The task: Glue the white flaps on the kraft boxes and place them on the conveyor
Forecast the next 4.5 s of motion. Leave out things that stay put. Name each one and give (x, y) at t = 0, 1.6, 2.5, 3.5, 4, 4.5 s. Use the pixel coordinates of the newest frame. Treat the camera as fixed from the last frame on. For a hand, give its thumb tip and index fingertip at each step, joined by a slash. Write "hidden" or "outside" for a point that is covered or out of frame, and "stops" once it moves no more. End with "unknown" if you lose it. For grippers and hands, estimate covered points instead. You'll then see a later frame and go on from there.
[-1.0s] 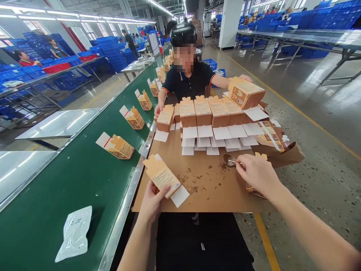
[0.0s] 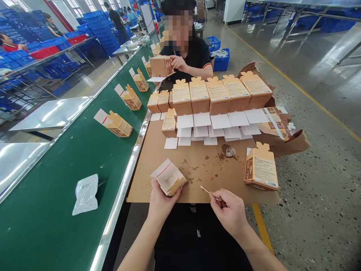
cotton swab glue applicator: (206, 191) (218, 187) (192, 179) (204, 186) (210, 189) (217, 191)
kraft box with white flaps: (170, 179) (114, 109) stops
kraft box with white flaps: hidden (145, 128) (164, 162) (97, 163) (101, 150) (101, 150)
kraft box with white flaps: hidden hidden hidden hidden (155, 126) (148, 146)
left hand: (181, 187)/(164, 181) (150, 138)/(146, 137) (177, 173)/(166, 164) (119, 170)/(96, 169) (134, 133)/(133, 132) (149, 152)/(142, 150)
right hand: (212, 193)/(210, 203) (223, 192)/(222, 200) (197, 180)/(195, 191) (209, 190)/(211, 200) unknown

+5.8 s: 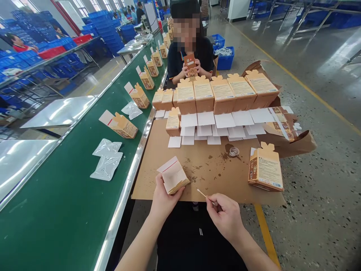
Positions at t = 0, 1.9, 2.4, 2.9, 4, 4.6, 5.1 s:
cotton swab glue applicator: (203, 194) hidden (240, 151) (236, 150) (207, 192) (213, 187) (222, 188)
kraft box with white flaps: (174, 177) (136, 89) stops
kraft box with white flaps: hidden (167, 121) (164, 119) (149, 157) (172, 181) (145, 177) (90, 169)
left hand: (182, 185)/(168, 175) (121, 173)/(93, 176) (166, 116)/(163, 120) (156, 161)/(156, 150) (181, 190)/(170, 177) unknown

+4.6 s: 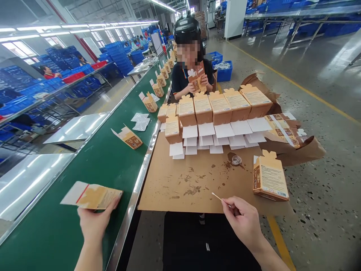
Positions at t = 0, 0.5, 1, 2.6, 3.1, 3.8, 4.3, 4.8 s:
cotton swab glue applicator: (218, 197) (226, 198) hidden (218, 199) (217, 192) (229, 197) (196, 202) (199, 198)
kraft box with white flaps: (159, 168) (132, 132) stops
kraft box with white flaps: (173, 129) (173, 129) (161, 134) (147, 185) (137, 173) (120, 153) stops
kraft box with white flaps: hidden hidden hidden (169, 130) (169, 130) (169, 132) (171, 174) (175, 174)
right hand: (223, 200)/(223, 210) (233, 202)/(233, 211) unknown

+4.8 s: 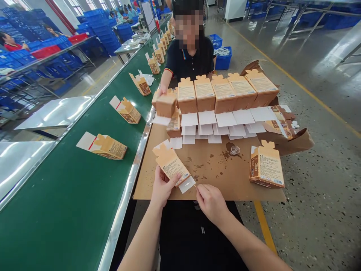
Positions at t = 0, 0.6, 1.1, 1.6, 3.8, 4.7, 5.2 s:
cotton swab glue applicator: (196, 187) (218, 186) (222, 186) (239, 147) (213, 187) (250, 180) (233, 148)
kraft box with white flaps: (171, 164) (177, 177) (81, 181) (122, 174) (96, 177) (97, 154) (132, 163)
left hand: (180, 173)/(170, 164) (187, 186)/(174, 176) (113, 174)/(81, 180) (137, 174)/(130, 160) (116, 177)/(90, 180) (107, 145)/(96, 148) (144, 169)/(136, 156)
right hand: (201, 189)/(199, 201) (223, 191)/(220, 198) (226, 190)/(225, 198) (245, 147)/(246, 157) (220, 189)/(219, 199) (258, 185)/(258, 190) (237, 149)/(237, 157)

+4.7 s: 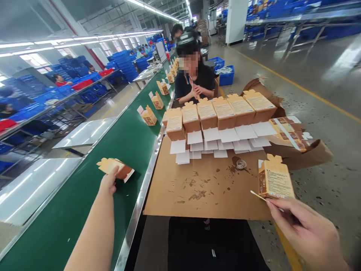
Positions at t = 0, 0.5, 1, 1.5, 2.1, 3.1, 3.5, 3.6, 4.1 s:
cotton swab glue applicator: (259, 196) (241, 162) (204, 188) (206, 190) (220, 200) (233, 205) (250, 168) (250, 165) (243, 162)
kraft box with white flaps: (116, 169) (146, 177) (174, 174) (179, 181) hidden (121, 165) stops
kraft box with white flaps: hidden hidden hidden hidden (167, 143) (167, 143) (159, 148) (147, 158) (169, 177)
left hand: (123, 160)/(114, 163) (155, 183)/(147, 170) (184, 181)/(169, 175) (188, 188)/(171, 182) unknown
right hand: (269, 202)/(268, 208) (245, 163)/(246, 171) (212, 190)/(211, 198) (211, 192)/(209, 202) (226, 202)/(225, 213) (242, 209)/(241, 218) (259, 172)/(259, 182) (256, 166)/(257, 176) (241, 161)/(248, 174)

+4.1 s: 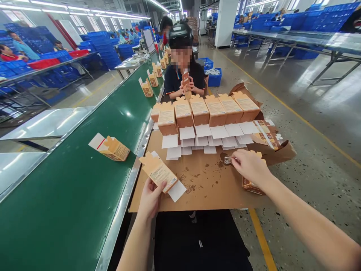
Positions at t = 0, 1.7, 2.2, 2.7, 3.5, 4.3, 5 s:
cotton swab glue applicator: (230, 158) (205, 200) (219, 197) (207, 193) (190, 189) (207, 201) (203, 198)
kraft box with white flaps: (159, 172) (81, 192) (118, 130) stops
kraft box with white flaps: hidden hidden (157, 136) (147, 140) (164, 179) (129, 180) (94, 180)
left hand: (166, 180)/(162, 174) (104, 188)/(72, 195) (121, 161)/(113, 162) (147, 142)/(145, 144) (175, 190)/(161, 181) unknown
right hand: (228, 157)/(233, 169) (212, 201)/(212, 212) (226, 201)/(226, 211) unknown

